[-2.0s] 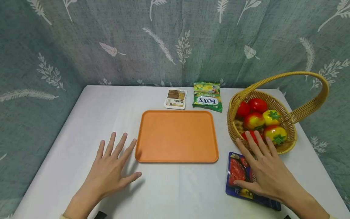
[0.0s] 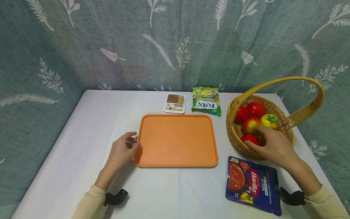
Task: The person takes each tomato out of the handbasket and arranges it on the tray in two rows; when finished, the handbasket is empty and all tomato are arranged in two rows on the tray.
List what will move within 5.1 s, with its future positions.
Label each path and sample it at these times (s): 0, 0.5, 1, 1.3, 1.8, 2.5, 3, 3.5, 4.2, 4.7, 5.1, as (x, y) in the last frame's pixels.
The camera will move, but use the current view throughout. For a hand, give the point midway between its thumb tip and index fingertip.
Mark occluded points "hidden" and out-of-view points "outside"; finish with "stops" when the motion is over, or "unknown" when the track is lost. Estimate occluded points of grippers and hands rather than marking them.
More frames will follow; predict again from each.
red tomato: (250, 141) (250, 141) (251, 141) (255, 140) (257, 134) (246, 128) (226, 127) (203, 128) (175, 138) (164, 142) (158, 147)
right hand: (245, 135) (242, 138) (243, 138) (247, 136) (249, 132) (237, 128) (219, 126) (196, 128) (167, 138) (156, 142) (149, 146)

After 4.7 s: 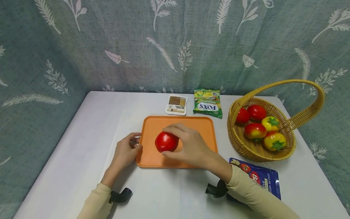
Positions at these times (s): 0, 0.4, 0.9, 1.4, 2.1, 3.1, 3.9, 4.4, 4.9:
red tomato: (166, 142) (160, 146) (157, 147) stops
right hand: (159, 142) (151, 146) (148, 146) (146, 147) (146, 147) (147, 145) (159, 146) (179, 144) (193, 143)

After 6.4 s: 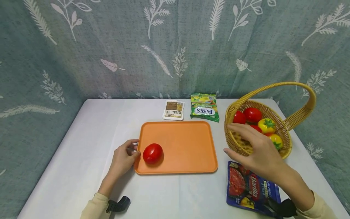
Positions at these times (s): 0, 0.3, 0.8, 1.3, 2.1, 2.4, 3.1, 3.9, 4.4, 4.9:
red tomato with a yellow patch: (254, 131) (254, 131) (254, 131) (254, 131) (254, 131) (254, 131) (249, 132) (249, 129) (250, 126) (248, 126)
right hand: (221, 139) (228, 136) (241, 128) (247, 124) (248, 122) (246, 124) (241, 128) stops

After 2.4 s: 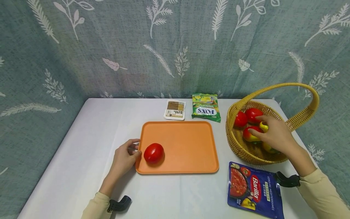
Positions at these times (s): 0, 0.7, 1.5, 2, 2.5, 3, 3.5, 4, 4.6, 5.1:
red tomato with a yellow patch: (253, 134) (251, 132) (251, 129) (252, 127) (251, 127) (239, 129) (226, 132) (214, 134) (195, 142) (185, 146)
right hand: (247, 124) (242, 129) (243, 129) (244, 126) (244, 127) (233, 130) (219, 130) (207, 133) (189, 140) (180, 145)

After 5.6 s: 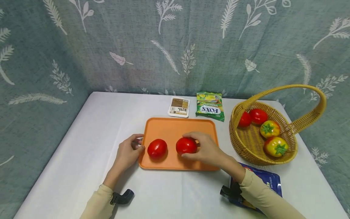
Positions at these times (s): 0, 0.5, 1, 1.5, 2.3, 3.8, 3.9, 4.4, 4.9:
right hand: (177, 146) (175, 149) (177, 148) (178, 150) (179, 148) (222, 141) (224, 141) (241, 142) (265, 138)

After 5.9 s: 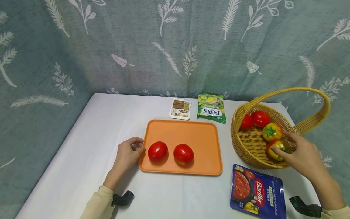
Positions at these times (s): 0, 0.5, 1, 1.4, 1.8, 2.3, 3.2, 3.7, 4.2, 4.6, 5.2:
yellow-red tomato with green stem: (277, 150) (277, 149) (275, 148) (274, 148) (276, 145) (275, 142) (272, 137) (269, 137) (265, 138) (258, 138) (248, 138)
right hand: (271, 140) (266, 145) (266, 147) (265, 146) (266, 143) (266, 140) (264, 137) (262, 137) (257, 138) (250, 138) (240, 138)

